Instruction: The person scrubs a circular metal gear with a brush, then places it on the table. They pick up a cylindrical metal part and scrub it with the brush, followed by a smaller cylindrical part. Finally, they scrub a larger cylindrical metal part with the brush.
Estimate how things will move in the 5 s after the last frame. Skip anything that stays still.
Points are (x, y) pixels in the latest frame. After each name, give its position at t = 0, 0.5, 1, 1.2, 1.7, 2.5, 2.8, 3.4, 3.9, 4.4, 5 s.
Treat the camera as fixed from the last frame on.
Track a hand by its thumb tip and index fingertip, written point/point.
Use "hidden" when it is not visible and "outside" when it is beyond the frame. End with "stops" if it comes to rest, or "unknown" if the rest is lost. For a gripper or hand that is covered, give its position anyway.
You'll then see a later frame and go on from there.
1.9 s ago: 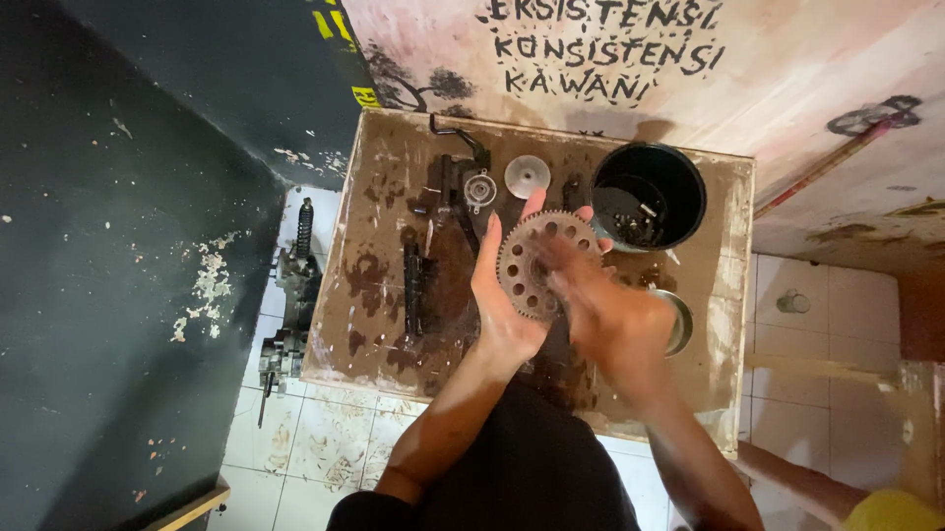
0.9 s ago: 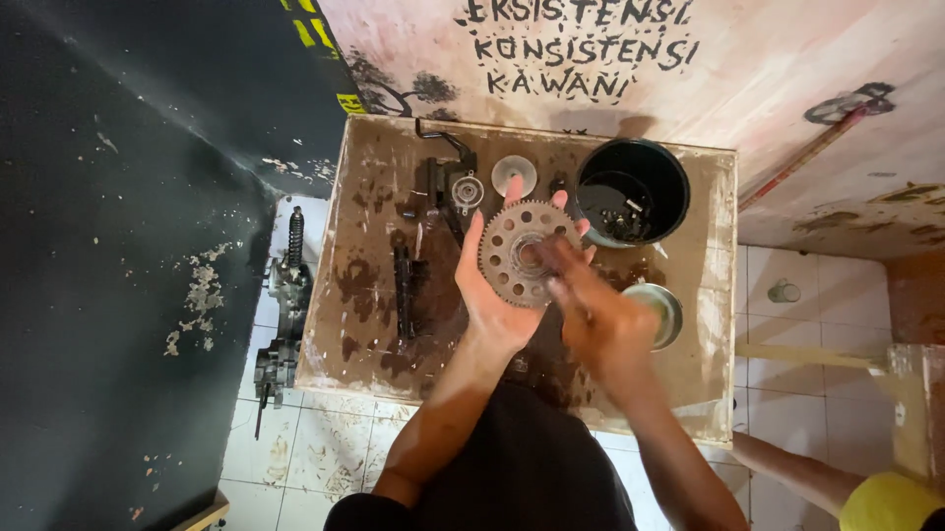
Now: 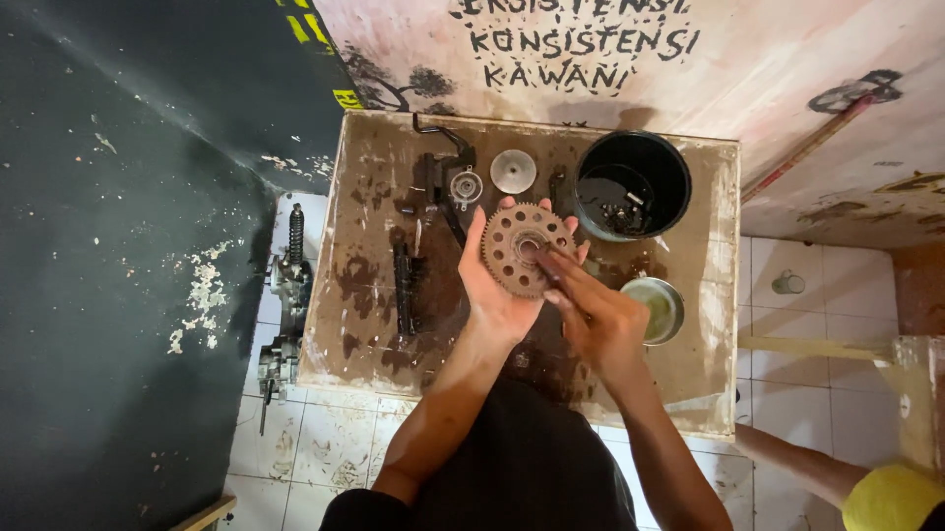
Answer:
large toothed metal gear with holes: (527, 249) (561, 240) (520, 231) (531, 231) (524, 242) (511, 229) (513, 208) (524, 211) (520, 221) stops
round cylindrical metal housing: hidden hidden hidden hidden hidden hidden (520, 230) (520, 230) (520, 235) (523, 256) (513, 237)
small reddish-brown scrubbing brush: (542, 261) (633, 248) (556, 260) (568, 255) (577, 262) (576, 317) (575, 304) (569, 310) (569, 319) (574, 325) (616, 280)
left hand: (475, 212)/(511, 204) (529, 243)/(532, 220) (455, 220)/(484, 169) (461, 211)/(502, 165) (475, 221)/(508, 186) (499, 207)/(499, 212) (502, 192)/(499, 194) (524, 211)/(504, 192) (533, 251)/(516, 226) (533, 260)/(514, 248) (504, 233)/(513, 223)
right hand: (551, 292)/(552, 260) (624, 242)/(606, 255) (559, 292)/(565, 262) (587, 279)/(569, 251) (585, 288)/(580, 266) (581, 323)/(583, 319) (583, 312)/(585, 306) (575, 313)/(578, 315) (575, 321)/(578, 323) (582, 326)/(585, 327) (625, 285)/(618, 275)

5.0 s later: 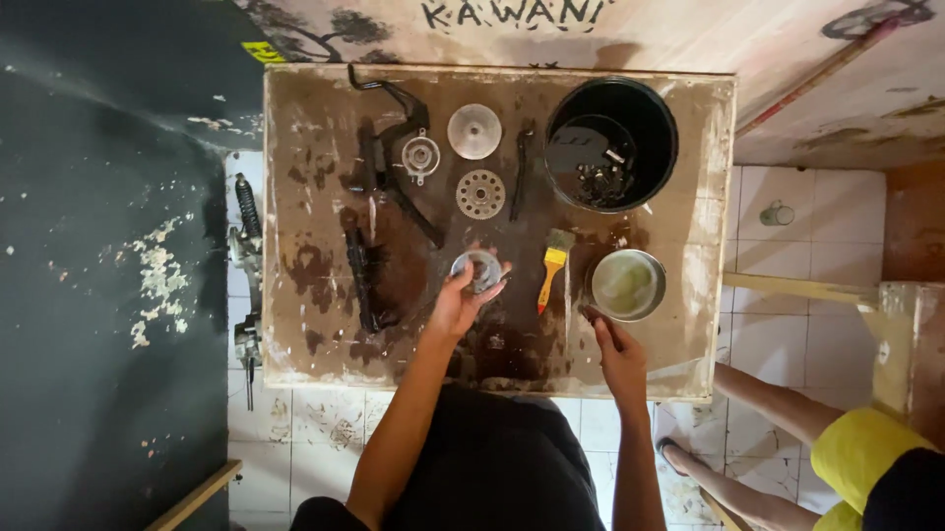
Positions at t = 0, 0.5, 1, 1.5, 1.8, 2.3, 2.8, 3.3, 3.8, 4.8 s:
round cylindrical metal housing: (475, 273) (526, 351) (530, 443) (515, 444) (513, 449) (513, 439) (493, 439) (494, 454) (499, 457) (498, 445)
small reddish-brown scrubbing brush: (591, 314) (564, 354) (528, 418) (523, 388) (526, 404) (514, 386) (536, 381) (537, 389) (522, 413) (501, 410)
left hand: (467, 262)/(479, 245) (485, 289)/(535, 263) (482, 359)/(532, 311) (461, 358)/(518, 312) (465, 358)/(519, 310) (462, 352)/(511, 299) (445, 349)/(491, 303) (449, 357)/(499, 321) (448, 358)/(503, 314) (445, 347)/(496, 295)
right hand: (599, 322)/(593, 307) (567, 383)/(565, 351) (561, 468)/(540, 443) (560, 450)/(532, 429) (552, 430)/(527, 418) (545, 433)/(518, 395) (572, 428)/(542, 411) (557, 427)/(550, 413) (541, 442)/(536, 420) (536, 461)/(506, 441)

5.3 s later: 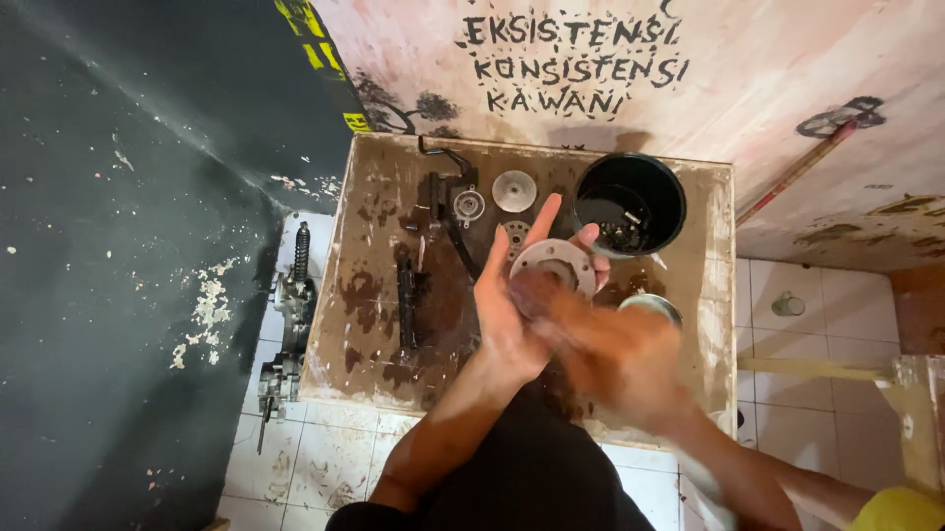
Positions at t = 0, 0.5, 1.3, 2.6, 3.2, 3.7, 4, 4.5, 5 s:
small reddish-brown scrubbing brush: (529, 291) (537, 296) (559, 273) (528, 281) (570, 259) (536, 285) (571, 253) (550, 246) (559, 255)
left hand: (497, 229)/(558, 196) (498, 227)/(544, 190) (481, 228)/(550, 235) (502, 233)/(555, 206) (499, 235)/(563, 212) (506, 235)/(567, 209) (509, 234)/(565, 204) stops
right hand: (555, 337)/(546, 308) (570, 344)/(556, 330) (559, 327)/(573, 288) (541, 316)/(542, 296) (576, 290)/(573, 266) (548, 315)/(542, 282) (576, 288)/(573, 254) (562, 283)/(563, 265) (574, 291)/(578, 274)

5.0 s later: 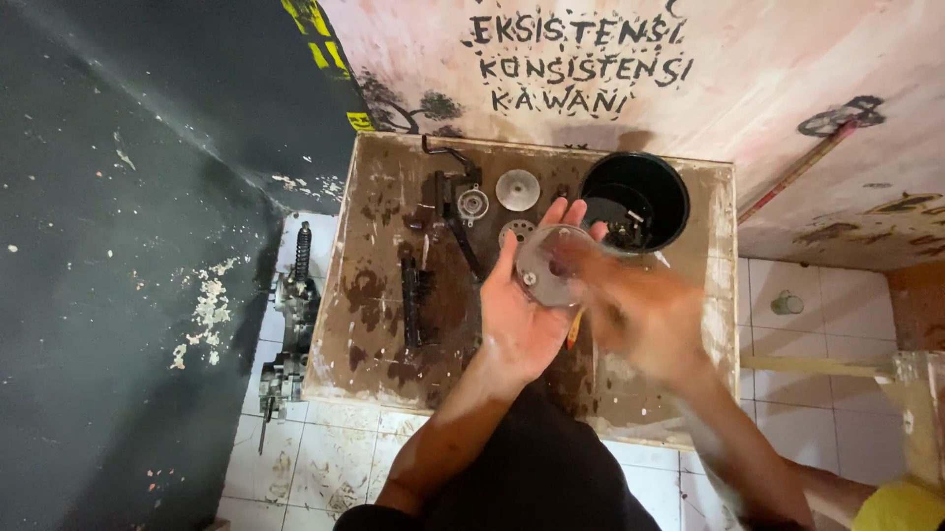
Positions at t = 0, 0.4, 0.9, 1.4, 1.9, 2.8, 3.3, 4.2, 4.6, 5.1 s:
round cylindrical metal housing: (557, 265) (551, 260) (554, 260) (551, 268) (546, 263) (546, 270) (536, 286) (546, 262) stops
small reddish-brown scrubbing brush: (561, 251) (544, 286) (563, 273) (557, 240) (544, 231) (528, 278) (550, 269) (567, 235) (519, 263) (521, 261)
left hand: (505, 231)/(563, 200) (498, 223)/(554, 192) (501, 222)/(561, 191) (499, 227)/(558, 197) (497, 221)/(554, 192) (502, 229)/(556, 209) (504, 254)/(544, 248) (503, 224)/(555, 205) (490, 220)/(559, 205) (484, 218)/(566, 207)
right hand: (576, 287)/(580, 270) (577, 325)/(561, 314) (584, 318)/(574, 285) (572, 290)/(566, 261) (555, 263)/(550, 237) (542, 313)/(543, 291) (547, 296)/(549, 265) (563, 265)/(563, 229) (525, 297)/(529, 267) (528, 295)/(531, 275)

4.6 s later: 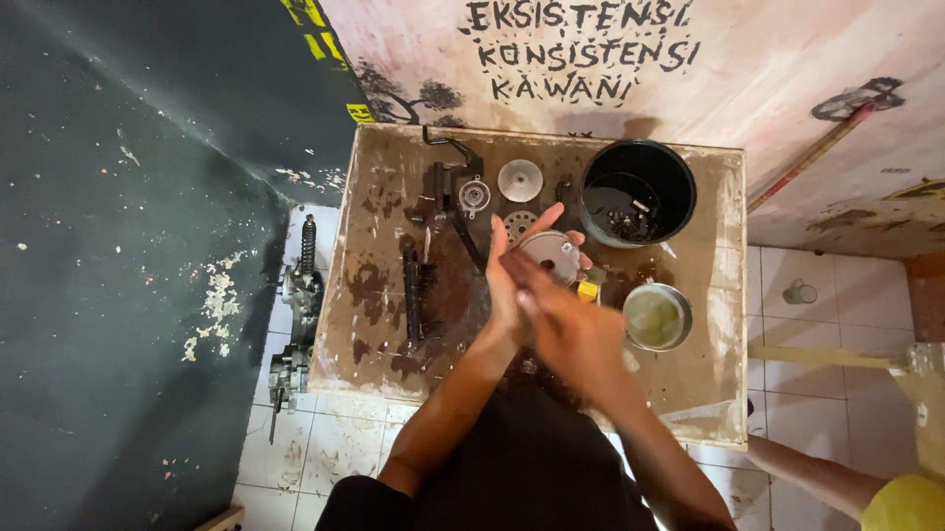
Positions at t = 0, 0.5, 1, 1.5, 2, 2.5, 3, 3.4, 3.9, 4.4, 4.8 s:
small reddish-brown scrubbing brush: (517, 265) (517, 264) (522, 264) (532, 250) (552, 240) (554, 241) (547, 249) (551, 255) (565, 235) (562, 243) (550, 265)
left hand: (489, 222)/(559, 205) (483, 219)/(566, 207) (478, 219)/(568, 206) (480, 219)/(571, 205) (490, 232)/(578, 214) (491, 236)/(586, 221) (488, 229)/(587, 221) (488, 227)/(594, 224) (491, 225)/(594, 226) (483, 221)/(582, 231) (528, 212)/(569, 216)
right hand: (522, 300)/(526, 270) (525, 298)/(527, 278) (532, 304)/(536, 286) (543, 289)/(543, 265) (558, 267)/(553, 242) (560, 262)/(554, 235) (558, 286)/(558, 250) (567, 292)/(557, 284) (567, 274)/(567, 239) (570, 275)/(572, 242) (564, 296)/(556, 263)

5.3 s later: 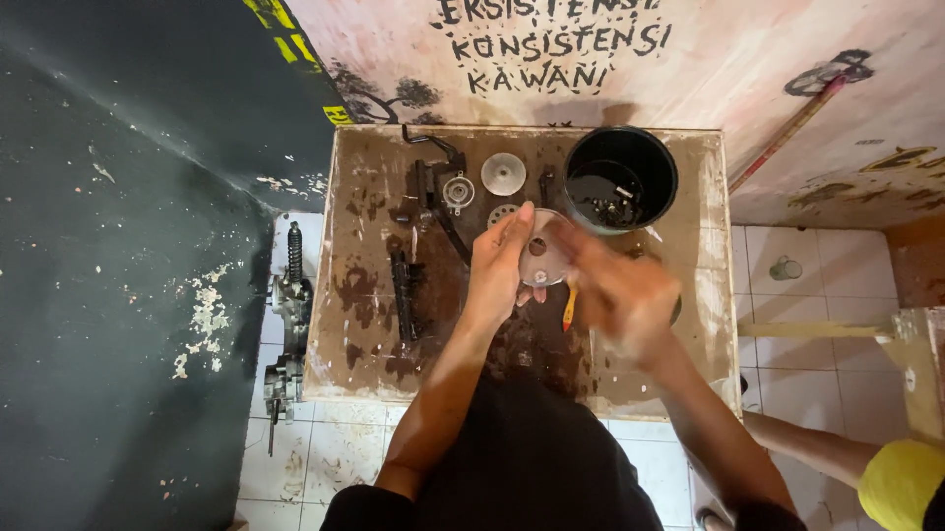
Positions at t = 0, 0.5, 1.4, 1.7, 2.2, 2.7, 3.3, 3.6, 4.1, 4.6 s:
round cylindrical metal housing: (537, 248) (537, 252) (540, 253) (539, 261) (540, 257) (550, 260) (539, 256) (532, 269) (524, 262) (525, 253)
small reddish-brown scrubbing brush: (558, 235) (558, 229) (537, 261) (558, 236) (557, 219) (523, 260) (532, 255) (546, 243) (534, 241) (535, 239)
left hand: (523, 208)/(553, 227) (519, 214)/(552, 222) (513, 231)/(527, 225) (519, 238)/(535, 229) (513, 236)/(534, 232) (495, 234)/(545, 224) (496, 238)/(559, 224) (493, 247)/(555, 238) (491, 236)/(549, 233) (487, 227)/(544, 224)
right hand: (581, 259)/(569, 252) (572, 258)/(565, 237) (553, 286)/(549, 272) (569, 260)/(568, 233) (565, 249)/(561, 221) (541, 291)/(542, 267) (542, 282)/(545, 251) (546, 276)/(552, 239) (538, 268)/(544, 234) (537, 269)/(540, 243)

